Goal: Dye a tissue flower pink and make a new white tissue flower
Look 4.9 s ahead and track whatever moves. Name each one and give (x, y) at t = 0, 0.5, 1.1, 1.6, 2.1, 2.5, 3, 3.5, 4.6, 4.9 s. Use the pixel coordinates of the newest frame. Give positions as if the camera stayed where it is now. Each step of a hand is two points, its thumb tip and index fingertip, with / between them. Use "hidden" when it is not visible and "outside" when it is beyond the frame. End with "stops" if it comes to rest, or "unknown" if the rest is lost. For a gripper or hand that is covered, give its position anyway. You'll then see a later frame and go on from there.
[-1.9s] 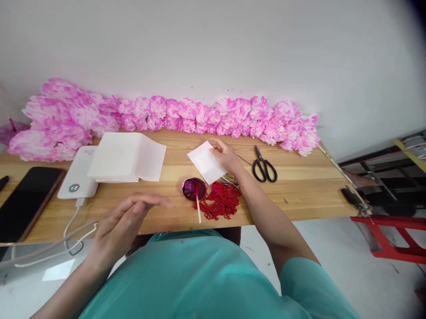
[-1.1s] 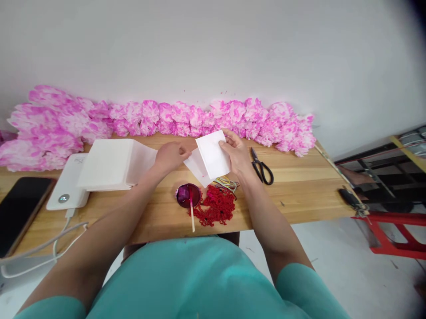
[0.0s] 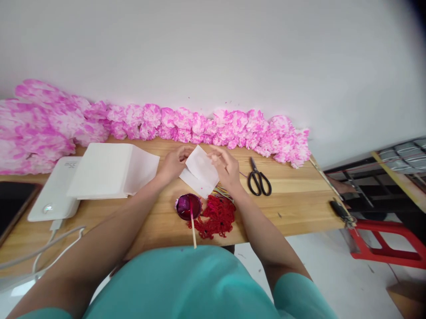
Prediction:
white tissue sheet: (202, 166) (205, 166) (201, 175) (197, 175) (198, 170) (200, 171) (202, 159) stops
white tissue sheet: (195, 179) (197, 180) (190, 168) hidden hidden hidden hidden hidden hidden hidden
left hand: (196, 161)/(195, 152) (200, 160)/(199, 147) (195, 155)/(194, 148) (196, 154)/(196, 149) (194, 150)/(195, 143) (196, 156)/(196, 145) (184, 143)/(183, 137) (187, 148)/(183, 145) (191, 150)/(187, 153) (191, 150)/(188, 153)
right hand: (210, 158)/(206, 147) (207, 157)/(205, 150) (203, 160)/(205, 163) (199, 158)/(199, 160) (204, 154)/(205, 157) (202, 155)/(201, 156) (213, 142)/(213, 146) (213, 145)/(214, 149) stops

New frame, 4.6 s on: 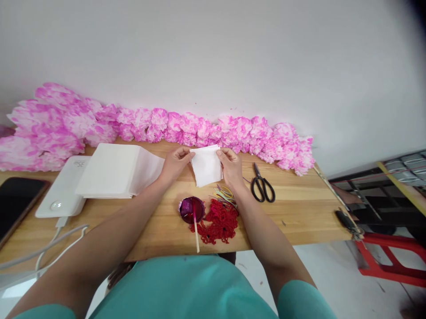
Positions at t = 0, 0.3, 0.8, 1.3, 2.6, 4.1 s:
white tissue sheet: (206, 166) (208, 165) (207, 167) (203, 163) (191, 147) (192, 151)
left hand: (196, 153)/(192, 157) (196, 153)/(193, 156) (196, 155)/(195, 155) (192, 152)/(188, 146) (188, 147)/(188, 143) (190, 150)/(189, 140)
right hand: (217, 151)/(217, 153) (218, 150)/(219, 152) (217, 151)/(220, 154) (219, 148)/(215, 144) (217, 151)/(215, 152) (211, 156)/(215, 161)

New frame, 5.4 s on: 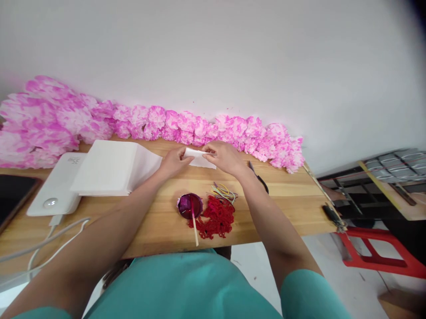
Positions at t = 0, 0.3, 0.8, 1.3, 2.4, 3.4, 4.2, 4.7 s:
white tissue sheet: (200, 159) (201, 158) (205, 165) (199, 140) (191, 162) stops
left hand: (194, 157)/(192, 154) (192, 156)/(191, 156) (197, 157)/(196, 158) (192, 143)/(194, 147) (186, 175)/(183, 180) (180, 174)/(180, 179) (181, 174)/(175, 180) (181, 175)/(175, 180)
right hand: (206, 155)/(203, 154) (216, 159)/(212, 155) (199, 152)/(195, 145) (208, 145)/(206, 145) (198, 177)/(198, 180) stops

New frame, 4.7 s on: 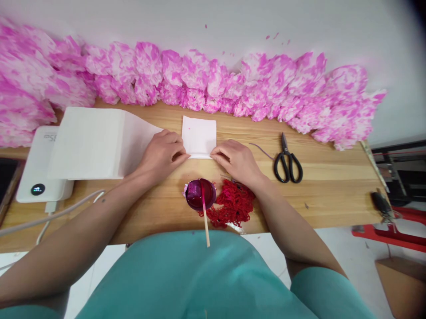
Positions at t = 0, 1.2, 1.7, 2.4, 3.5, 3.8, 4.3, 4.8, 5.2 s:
white tissue sheet: (199, 138) (198, 139) (203, 132) (214, 129) (204, 133) stops
left hand: (188, 153)/(181, 159) (186, 123)/(182, 125) (188, 114)/(189, 116) (211, 128)/(205, 120) (191, 151)/(189, 154) (194, 154)/(189, 155) (190, 152)/(190, 156) (192, 152)/(189, 155) (191, 149)/(186, 154)
right hand: (211, 155)/(211, 159) (213, 125)/(214, 123) (224, 121)/(229, 122) (229, 121)/(231, 99) (216, 151)/(214, 153) (214, 155)/(213, 157) (216, 156)/(214, 157) (213, 153)/(216, 155) (213, 151)/(218, 155)

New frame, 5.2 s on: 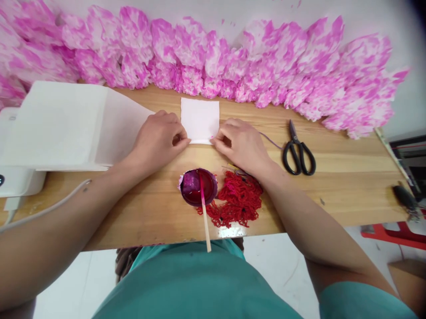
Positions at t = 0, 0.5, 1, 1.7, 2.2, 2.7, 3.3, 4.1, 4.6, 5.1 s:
white tissue sheet: (200, 121) (200, 121) (201, 119) (218, 110) (206, 140) (209, 143) (210, 138) (210, 140) stops
left hand: (188, 137)/(181, 144) (189, 137)/(183, 145) (188, 133)/(182, 144) (186, 49)/(189, 56) (203, 110)/(202, 107) (207, 115)/(207, 118) (197, 110)/(195, 118) (196, 114)/(195, 123) stops
right hand: (213, 139)/(219, 144) (213, 140)/(210, 142) (216, 138)/(215, 142) (260, 72)/(249, 86) (224, 116)/(220, 120) (216, 118)/(212, 115) (225, 117)/(219, 120) (227, 119)/(223, 121) stops

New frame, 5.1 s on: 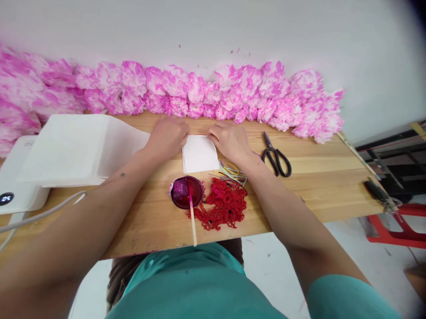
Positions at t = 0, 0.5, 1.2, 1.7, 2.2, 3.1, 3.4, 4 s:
left hand: (184, 134)/(184, 138) (184, 134)/(185, 137) (185, 132)/(183, 137) (183, 135)/(180, 140) (182, 136)/(178, 143) (184, 133)/(191, 136) (183, 135)/(191, 137) (198, 136)/(196, 135)

